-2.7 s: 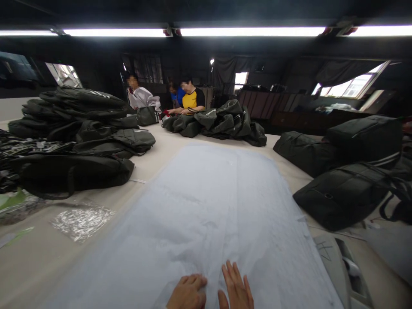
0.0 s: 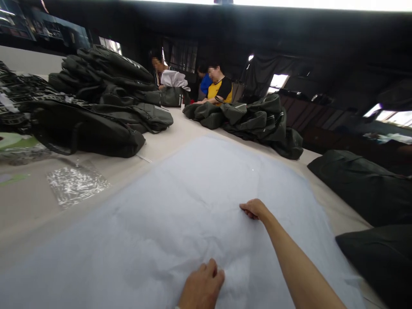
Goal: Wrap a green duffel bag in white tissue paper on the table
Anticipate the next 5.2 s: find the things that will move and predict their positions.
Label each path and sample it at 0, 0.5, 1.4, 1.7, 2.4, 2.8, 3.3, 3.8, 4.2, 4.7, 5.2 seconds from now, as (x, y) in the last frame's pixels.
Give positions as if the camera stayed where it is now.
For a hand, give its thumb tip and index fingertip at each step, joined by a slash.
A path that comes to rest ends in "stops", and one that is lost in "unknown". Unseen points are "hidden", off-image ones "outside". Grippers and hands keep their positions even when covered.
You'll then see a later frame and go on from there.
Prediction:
small piece of clear tape: hidden hidden (254, 252) (257, 260) (266, 265) (258, 266) (258, 264) (252, 274) (251, 294) (257, 300) (265, 307)
left hand: (212, 282)/(221, 278) (211, 283)/(221, 277) (246, 252)/(254, 253) (248, 262)/(260, 262) (245, 265)/(251, 261) (249, 262)/(256, 272) (253, 268)/(260, 265) (241, 275)/(250, 288) (241, 300)/outside (251, 301)/outside outside
right hand: (240, 200)/(243, 207) (249, 205)/(251, 207) (266, 258)/(253, 251) (269, 265)/(256, 259) (270, 265)/(265, 270) (263, 265)/(262, 275) (268, 267)/(261, 270) (258, 278)/(252, 282) (260, 299)/(251, 301) outside outside/(268, 296)

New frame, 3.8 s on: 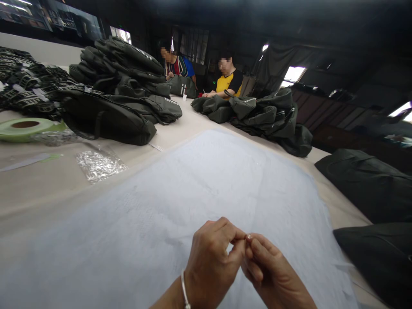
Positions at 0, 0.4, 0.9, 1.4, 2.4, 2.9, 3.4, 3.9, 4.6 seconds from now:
small piece of clear tape: (248, 238) (247, 250) (251, 250) (257, 251) outside (239, 308) (242, 307) hidden hidden
left hand: (239, 238)/(246, 247) (239, 253)/(246, 261) (246, 251)/(251, 257) (262, 290)/(263, 257) outside outside outside outside/(222, 299) (244, 199)/(240, 198)
right hand: (253, 240)/(248, 244) (254, 252)/(246, 256) (272, 273)/(262, 272) outside/(260, 251) (282, 293)/(240, 255) outside/(232, 278) outside/(237, 272) (238, 295)/(239, 289) (248, 200)/(251, 201)

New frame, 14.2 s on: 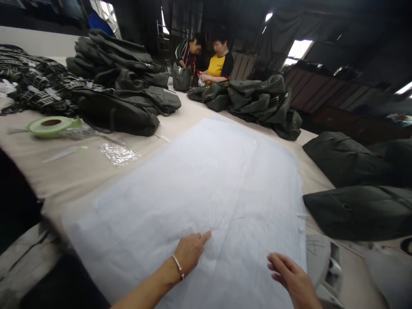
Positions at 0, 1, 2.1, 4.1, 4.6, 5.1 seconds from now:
left hand: (200, 248)/(210, 234) (199, 249)/(210, 235) (190, 268)/(197, 267) (193, 286)/(194, 283) (184, 293)/(197, 283) (184, 293)/(196, 282)

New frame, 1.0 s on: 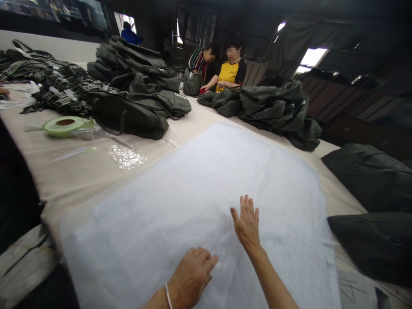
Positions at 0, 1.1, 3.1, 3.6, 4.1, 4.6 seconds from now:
left hand: (206, 276)/(219, 259) (195, 301)/(203, 300) outside outside outside outside
right hand: (234, 210)/(243, 199) outside outside outside outside outside

